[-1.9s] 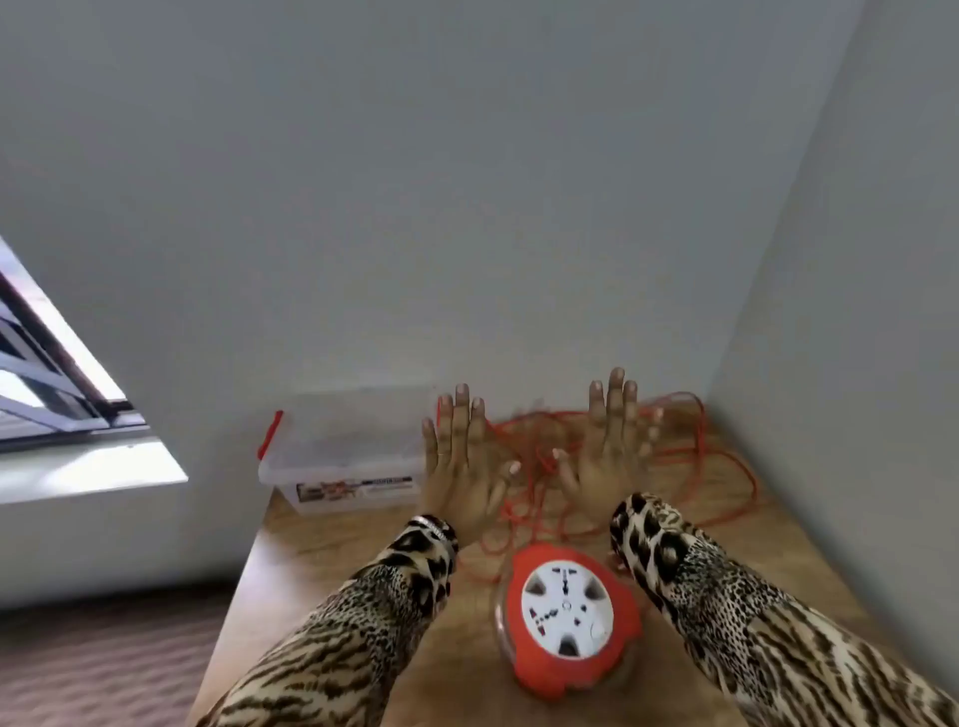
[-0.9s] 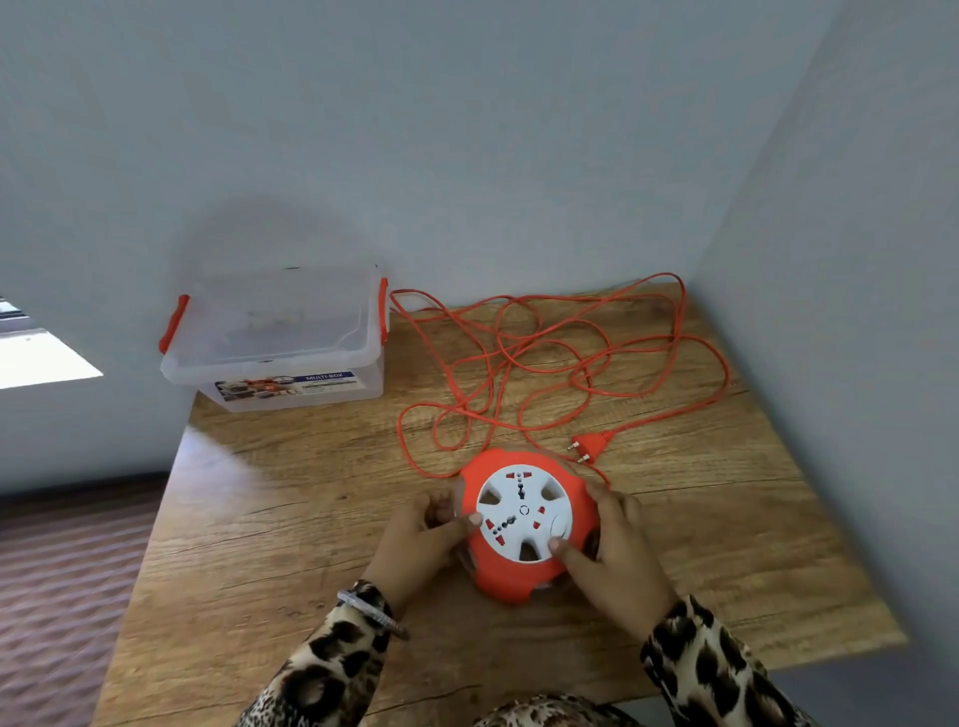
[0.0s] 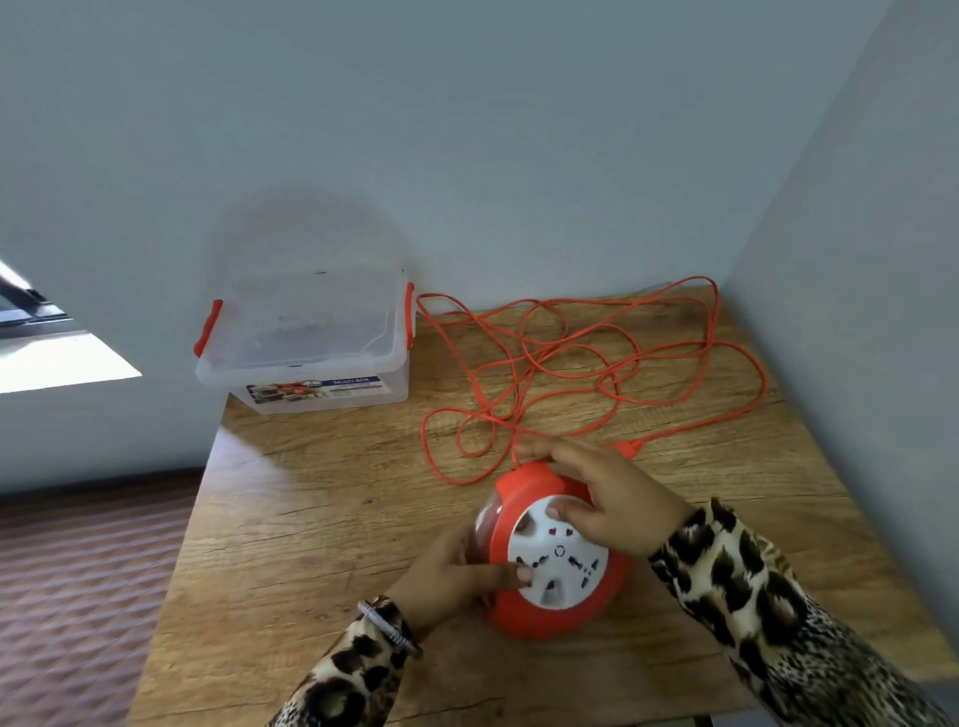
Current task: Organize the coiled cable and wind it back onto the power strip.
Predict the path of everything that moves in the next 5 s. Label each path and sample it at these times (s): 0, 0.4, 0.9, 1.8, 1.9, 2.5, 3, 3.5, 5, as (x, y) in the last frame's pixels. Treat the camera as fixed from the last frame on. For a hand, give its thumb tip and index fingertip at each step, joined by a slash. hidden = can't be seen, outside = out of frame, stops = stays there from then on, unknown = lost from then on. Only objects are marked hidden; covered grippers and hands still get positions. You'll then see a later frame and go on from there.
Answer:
round orange and white power strip reel: (551, 552) (515, 513) (514, 542) (541, 583) (544, 582) (576, 611) (708, 643) (775, 626) (620, 536)
orange power cable with plug: (577, 367) (577, 367) (577, 367) (577, 367) (577, 367) (577, 367) (577, 367) (586, 365) (489, 446)
left hand: (527, 575)/(527, 530) (499, 513)/(506, 474) (492, 501)/(503, 477) (517, 562)/(508, 519) (519, 565)/(510, 508) (556, 598)/(552, 538) (560, 504)/(587, 503) (640, 429)/(610, 364) (488, 370)/(455, 351)
right hand: (548, 507)/(516, 448) (549, 570)/(516, 512) (526, 549)/(500, 494) (528, 521)/(579, 476) (532, 515)/(580, 478) (555, 638)/(589, 501) (692, 602)/(722, 583) (763, 600)/(787, 576) (596, 499)/(646, 480)

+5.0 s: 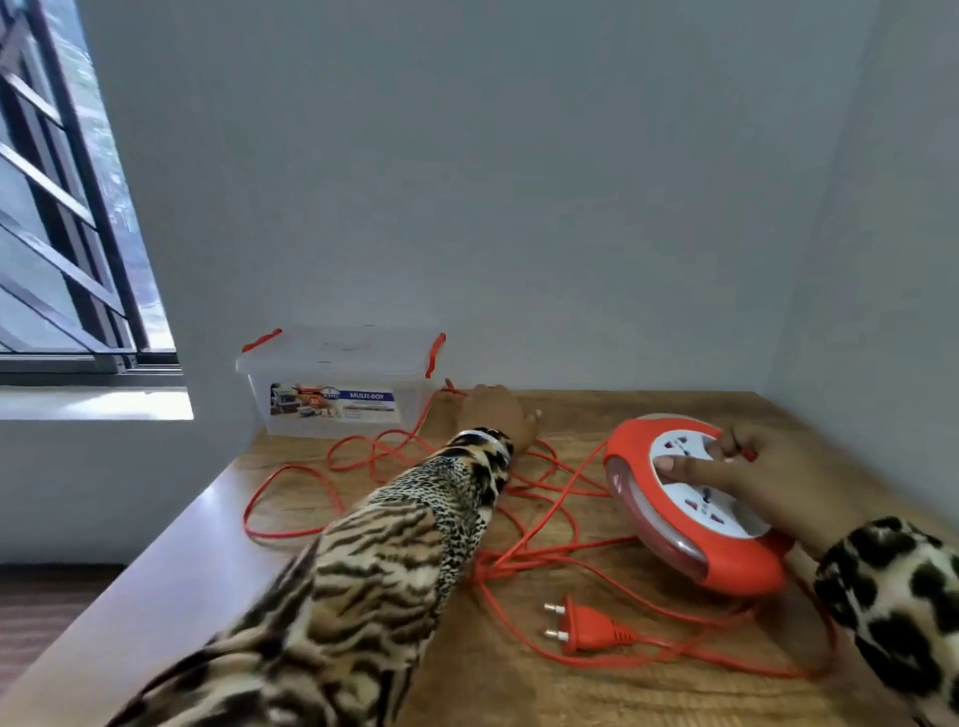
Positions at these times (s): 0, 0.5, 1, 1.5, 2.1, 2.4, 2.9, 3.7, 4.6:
round orange and white power strip reel: (694, 502) (684, 505) (651, 502) (637, 501) (641, 510) (671, 522) (652, 482) (662, 470) (608, 471)
orange power cable with plug: (524, 517) (532, 527) (517, 533) (508, 538) (484, 519) (447, 519) (479, 560) (384, 489) (420, 491)
left hand: (532, 412)/(499, 400) (530, 429)/(530, 426) (502, 391)/(461, 377) (477, 375)/(481, 385) (456, 377)/(466, 383) (317, 436)/(315, 437) (442, 453)/(424, 478) (631, 551)/(572, 472) (571, 501)/(573, 456)
right hand: (659, 470)/(716, 475) (657, 476)/(701, 471) (614, 474)/(661, 475) (599, 473)/(642, 476) (602, 478)/(650, 485) (629, 481)/(681, 493) (616, 444)/(691, 461) (634, 427)/(696, 451) (676, 530)/(608, 490)

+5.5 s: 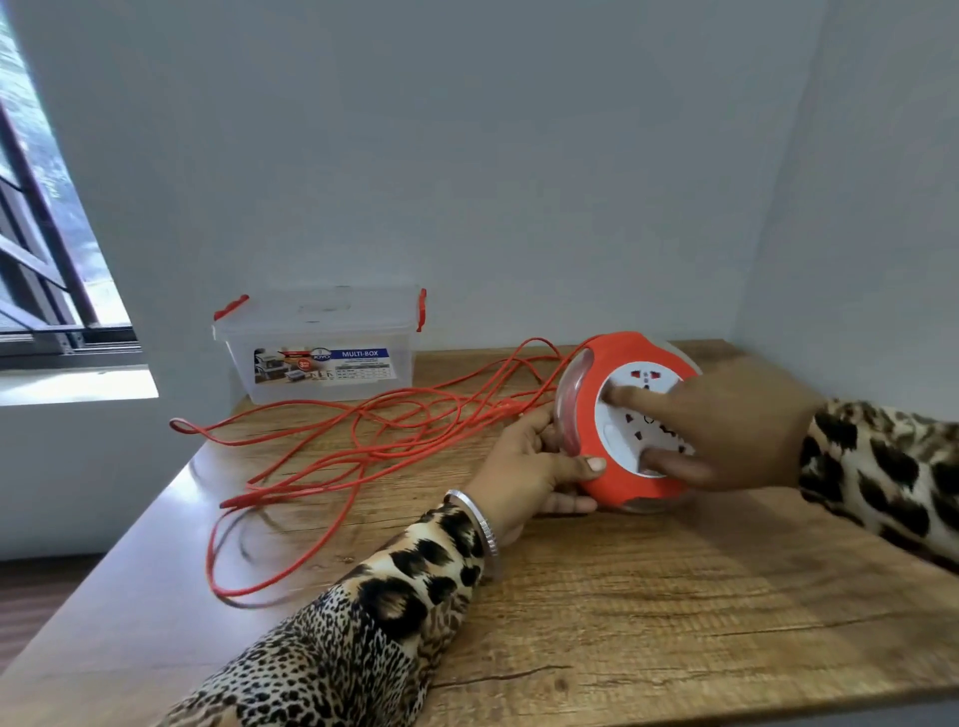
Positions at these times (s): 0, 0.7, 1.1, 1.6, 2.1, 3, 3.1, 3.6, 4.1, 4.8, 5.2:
round orange and white power strip reel: (631, 420) (642, 417) (651, 447) (705, 524) (690, 484) (660, 444) (664, 449) (683, 467) (685, 466) (838, 497) (875, 511)
orange power cable with plug: (390, 430) (390, 430) (390, 430) (390, 430) (390, 430) (390, 430) (390, 430) (390, 430) (390, 430) (452, 414) (454, 416)
left hand: (604, 466)/(598, 415) (611, 465)/(595, 413) (614, 476)/(606, 424) (636, 492)/(631, 509) (636, 481)/(619, 469) (616, 453)/(600, 428) (619, 456)/(609, 432) (626, 468)/(622, 447) (645, 473)/(631, 451) (641, 387)/(657, 377) (557, 446)/(584, 431)
right hand: (643, 459)/(601, 390) (649, 446)/(661, 426) (721, 485)/(641, 473) (731, 503)/(665, 534) (661, 472)/(622, 440) (716, 458)/(668, 416) (728, 467)/(653, 457) (733, 467)/(656, 492) (657, 476)/(661, 405) (864, 507)/(771, 453) (903, 507)/(797, 459)

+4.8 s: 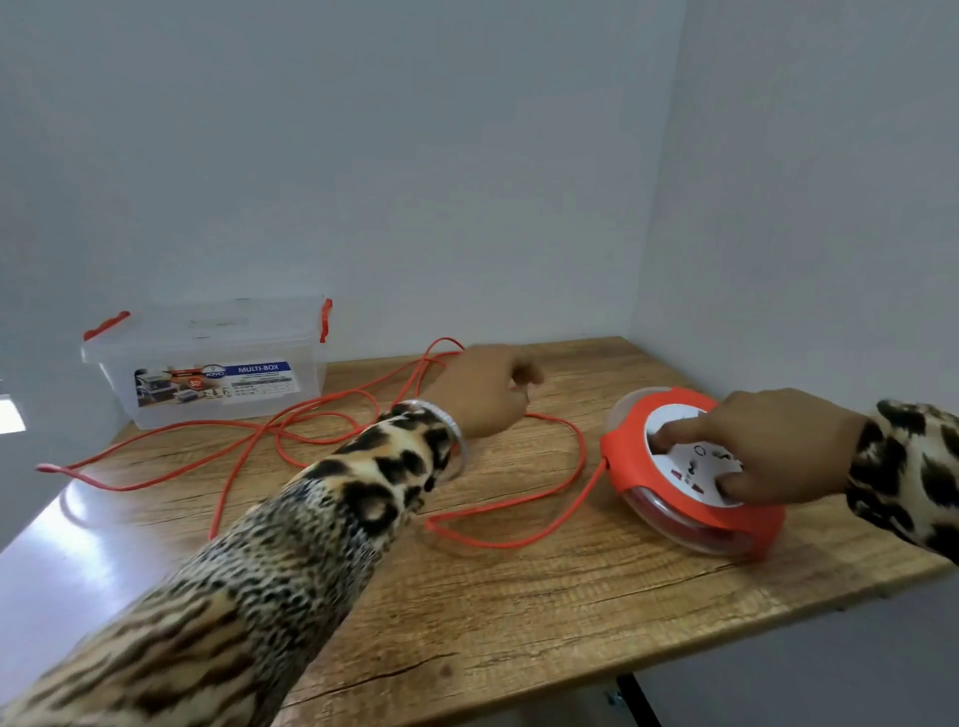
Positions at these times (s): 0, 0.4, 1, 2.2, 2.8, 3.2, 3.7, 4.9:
round orange and white power strip reel: (689, 469) (721, 479) (668, 410) (659, 410) (656, 411) (652, 411) (662, 412) (552, 372)
orange power cable with plug: (345, 424) (357, 425) (313, 439) stops
left hand: (528, 385)/(544, 374) (461, 447)/(488, 430) (612, 558)/(601, 551) (629, 440)/(619, 409) (630, 444)/(617, 408) (627, 444)/(607, 408) (628, 449)/(618, 414) (530, 410)/(511, 377)
right hand: (708, 476)/(638, 436) (740, 473)/(663, 440) (664, 423)/(648, 365) (750, 435)/(643, 421) (643, 417)/(667, 365) (648, 442)/(659, 431) (747, 421)/(665, 431) (560, 377)/(553, 387)

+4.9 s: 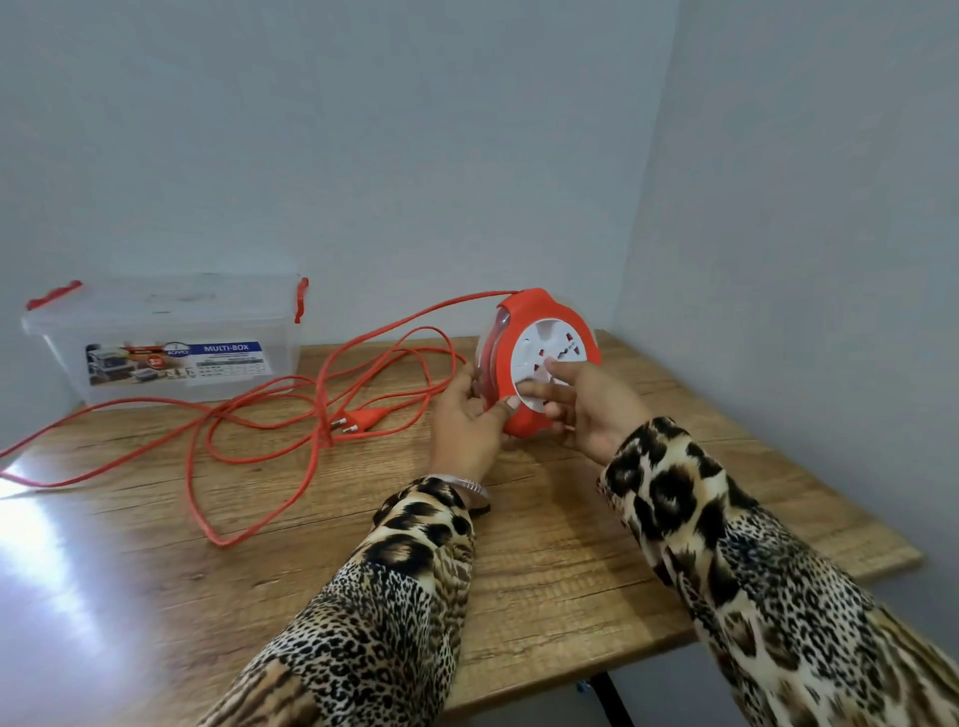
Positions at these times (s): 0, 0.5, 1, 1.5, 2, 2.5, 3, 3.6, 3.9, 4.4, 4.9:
round orange and white power strip reel: (538, 360) (517, 374) (493, 364) (531, 350) (514, 351) (510, 365) (549, 361) (598, 377) (591, 379) (580, 375) (538, 359)
orange power cable with plug: (292, 418) (292, 418) (292, 418) (292, 418) (292, 418) (292, 418) (292, 418) (324, 403) (336, 408) (303, 407) (303, 407)
left hand: (514, 398)/(496, 365) (474, 389)/(470, 347) (458, 375)/(447, 329) (505, 385)/(487, 320) (483, 375)/(467, 323) (472, 374)/(460, 320) (530, 388)/(512, 339) (479, 360)/(473, 349) (336, 396)/(306, 387) (387, 360)/(382, 348) (526, 403)/(505, 370)
right hand: (547, 365)/(539, 375) (548, 423)/(512, 391) (492, 400)/(469, 368) (522, 347)/(549, 336) (546, 365)/(546, 354) (525, 410)/(486, 379) (538, 368)/(562, 325) (589, 371)/(606, 332) (581, 375)/(599, 334) (567, 375)/(584, 329) (522, 365)/(553, 328)

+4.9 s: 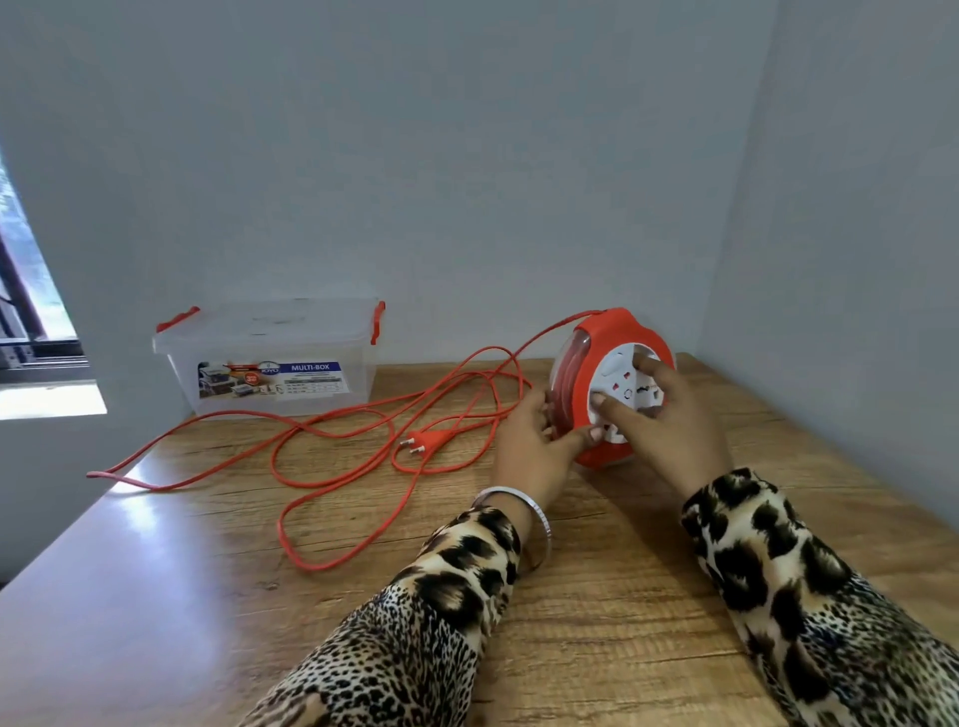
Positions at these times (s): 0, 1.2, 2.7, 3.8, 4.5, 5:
round orange and white power strip reel: (611, 387) (593, 396) (587, 389) (582, 390) (588, 395) (629, 393)
left hand: (597, 433)/(575, 397) (562, 405)/(550, 372) (556, 406)/(541, 369) (552, 402)/(534, 370) (559, 412)/(539, 380) (622, 441)/(583, 402)
right hand: (594, 392)/(629, 353) (595, 426)/(571, 370) (597, 426)/(564, 381) (623, 413)/(617, 386) (606, 427)/(570, 383) (640, 368)/(640, 398)

